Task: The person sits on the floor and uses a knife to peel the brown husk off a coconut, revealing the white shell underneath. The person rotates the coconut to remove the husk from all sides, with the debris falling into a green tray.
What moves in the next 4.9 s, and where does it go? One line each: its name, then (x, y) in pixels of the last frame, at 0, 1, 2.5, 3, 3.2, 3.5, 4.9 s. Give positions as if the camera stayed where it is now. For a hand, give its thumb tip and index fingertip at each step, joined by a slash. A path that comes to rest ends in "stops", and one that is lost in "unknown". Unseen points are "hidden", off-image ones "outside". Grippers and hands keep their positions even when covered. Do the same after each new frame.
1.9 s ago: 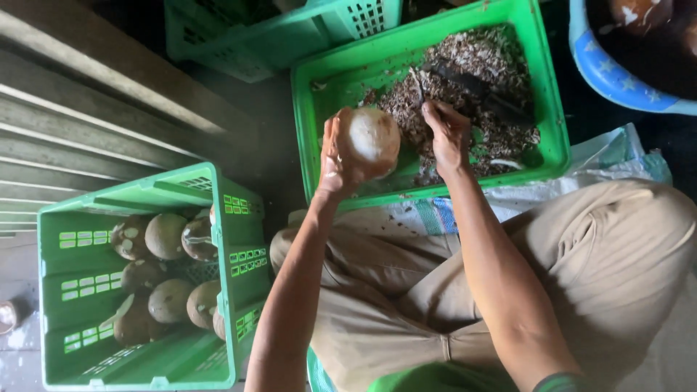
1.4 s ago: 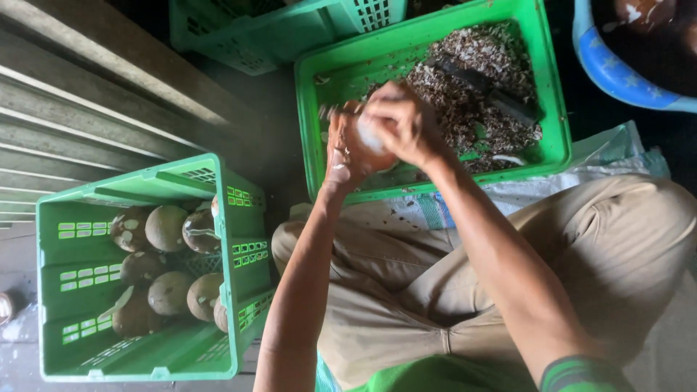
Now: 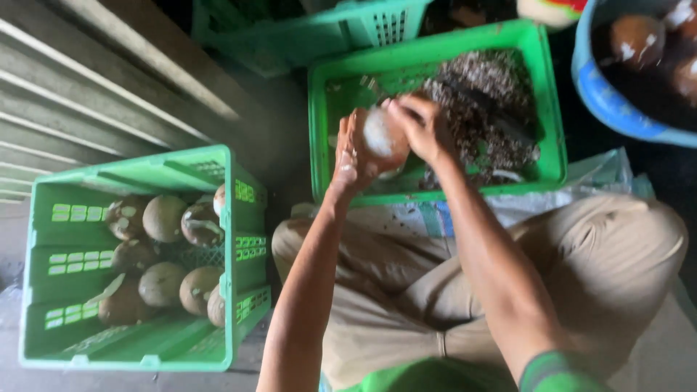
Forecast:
white peeled coconut: (381, 136) (382, 143) (382, 150) (396, 135) (398, 143) (401, 151) (385, 149)
small peeling knife: (381, 95) (399, 111) (419, 120) hidden hidden hidden (385, 117)
left hand: (401, 174)/(370, 121) (406, 178)/(361, 120) (406, 174)/(353, 130) (401, 162)/(373, 107) (380, 154)/(378, 140) (390, 158)/(390, 132) (403, 171)/(364, 117)
right hand: (384, 113)/(385, 110) (397, 128)/(396, 132) (420, 130)/(420, 130) (396, 113)/(392, 105) unknown

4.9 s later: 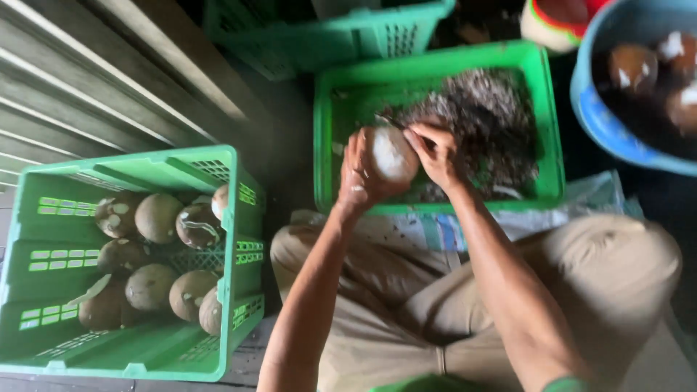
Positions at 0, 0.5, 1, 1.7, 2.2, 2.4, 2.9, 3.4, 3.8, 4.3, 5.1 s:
small peeling knife: (394, 123) (363, 122) (391, 117) (403, 122) (382, 118) (396, 120) (406, 117) (410, 126) (374, 136) (427, 119) (397, 113)
left hand: (407, 179)/(371, 121) (410, 184)/(364, 123) (408, 185)/(364, 124) (399, 182)/(353, 115) (405, 179)/(365, 121) (393, 173)/(359, 120) (407, 179)/(358, 128) (401, 179)/(354, 127) (403, 174)/(360, 131) (378, 190)/(387, 116) (409, 182)/(374, 117)
right hand: (397, 131)/(398, 127) (377, 129)/(378, 126) (391, 127)/(394, 130) (408, 134)/(408, 133) (391, 129)/(394, 129) (394, 127)/(396, 126) (410, 132)/(410, 131) (414, 136)/(410, 136) (388, 145)/(388, 139) (430, 136)/(426, 134) (402, 119)/(402, 118)

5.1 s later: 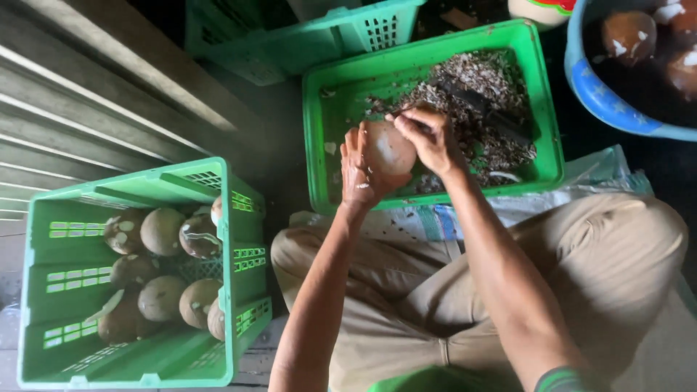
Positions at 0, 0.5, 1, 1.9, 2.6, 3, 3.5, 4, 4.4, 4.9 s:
small peeling knife: (390, 114) (406, 127) (399, 119) (390, 123) (426, 136) (427, 129) (441, 112) (439, 114) (448, 111) (373, 126)
left hand: (406, 183)/(367, 120) (393, 183)/(364, 122) (401, 172)/(362, 118) (410, 181)/(376, 122) (404, 181)/(369, 124) (404, 183)/(367, 123) (400, 192)/(381, 124) (412, 181)/(384, 123) (416, 184)/(373, 115) (410, 174)/(377, 128)
right hand: (395, 120)/(396, 119) (417, 133)/(417, 127) (403, 125)/(406, 122) (397, 130)/(399, 127) (427, 143)/(423, 142) (425, 139)/(425, 135) (441, 125)/(438, 121) (437, 127)/(436, 123) (450, 124)/(447, 122) (392, 139)/(388, 138)

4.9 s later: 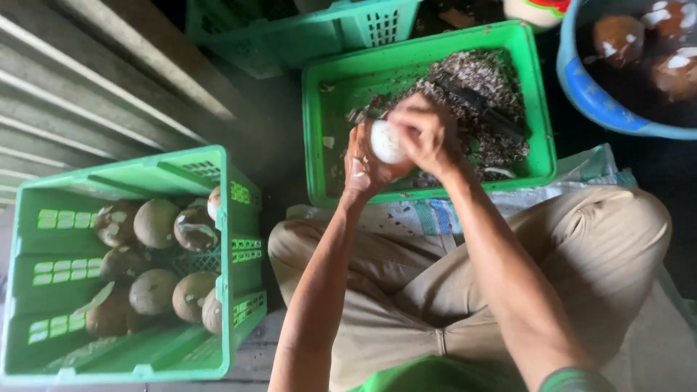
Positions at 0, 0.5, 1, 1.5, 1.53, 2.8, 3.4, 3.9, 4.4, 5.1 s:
small peeling knife: (372, 117) (399, 114) (418, 116) (366, 115) (355, 124) (364, 151) (354, 150) (402, 131) (430, 117) (405, 114)
left hand: (408, 166)/(375, 120) (415, 167)/(376, 119) (410, 169)/(376, 118) (415, 172)/(376, 126) (415, 173)/(378, 130) (418, 177)/(375, 129) (413, 168)/(371, 119) (417, 168)/(368, 125) (407, 172)/(363, 110) (404, 181)/(383, 113)
right hand: (391, 130)/(387, 129) (403, 127)/(403, 124) (420, 120)/(415, 117) (383, 119)/(383, 117) (379, 124)/(379, 123) (393, 144)/(389, 140) (376, 143)/(374, 140) (411, 130)/(411, 127) (427, 127)/(423, 126) (410, 123)/(410, 121)

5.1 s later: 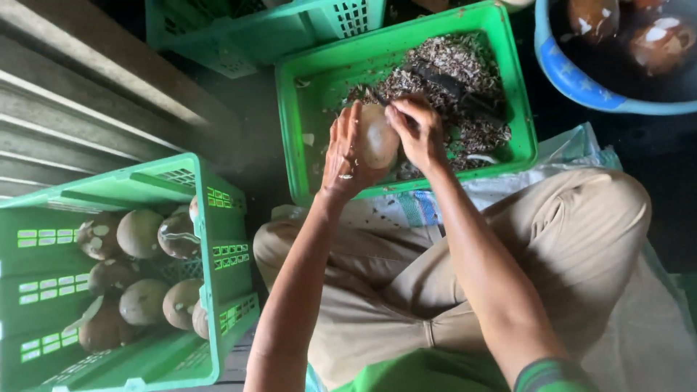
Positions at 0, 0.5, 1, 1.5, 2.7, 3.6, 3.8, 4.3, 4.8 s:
white peeled coconut: (374, 137) (369, 124) (375, 127) (376, 124) (371, 124) (375, 125) (374, 131) (374, 126) (375, 121)
small peeling knife: (380, 99) (380, 81) (413, 83) (358, 93) (357, 96) (352, 96) (342, 110) (419, 77) (387, 82)
left hand: (386, 167)/(357, 99) (387, 160)/(352, 105) (394, 162)/(358, 96) (398, 163)/(366, 110) (397, 151)/(360, 103) (396, 153)/(359, 104) (383, 149)/(354, 106) (391, 149)/(355, 84) (393, 155)/(363, 99)
right hand: (386, 108)/(386, 105) (385, 104)/(384, 106) (409, 101)/(406, 101) (379, 117)/(380, 115) (379, 114)/(379, 112) (371, 104)/(370, 101) (360, 111)/(358, 111) (417, 94)/(412, 92) (391, 100)/(395, 100)

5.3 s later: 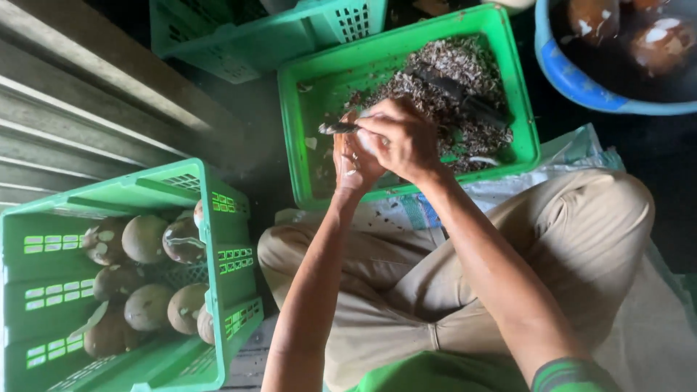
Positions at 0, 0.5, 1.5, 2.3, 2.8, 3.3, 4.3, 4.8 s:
white peeled coconut: (372, 137) (376, 138) (373, 143) (383, 141) (388, 134) (388, 140) (385, 129) (386, 131)
small peeling knife: (341, 127) (366, 115) (335, 141) (350, 118) (421, 81) (420, 85) (388, 99) (405, 116)
left hand: (403, 163)/(353, 120) (402, 157)/(352, 113) (407, 164)/(370, 122) (411, 167)/(362, 115) (402, 173)/(372, 100) (395, 171)/(383, 105) (406, 161)/(369, 101) (403, 166)/(365, 101)
right hand: (371, 124)/(368, 120) (382, 117)/(383, 113) (364, 131)/(366, 130) (374, 118)/(374, 115) (421, 93)/(417, 94) (422, 94)/(417, 99) (400, 109)/(403, 105) (414, 126)/(417, 120)

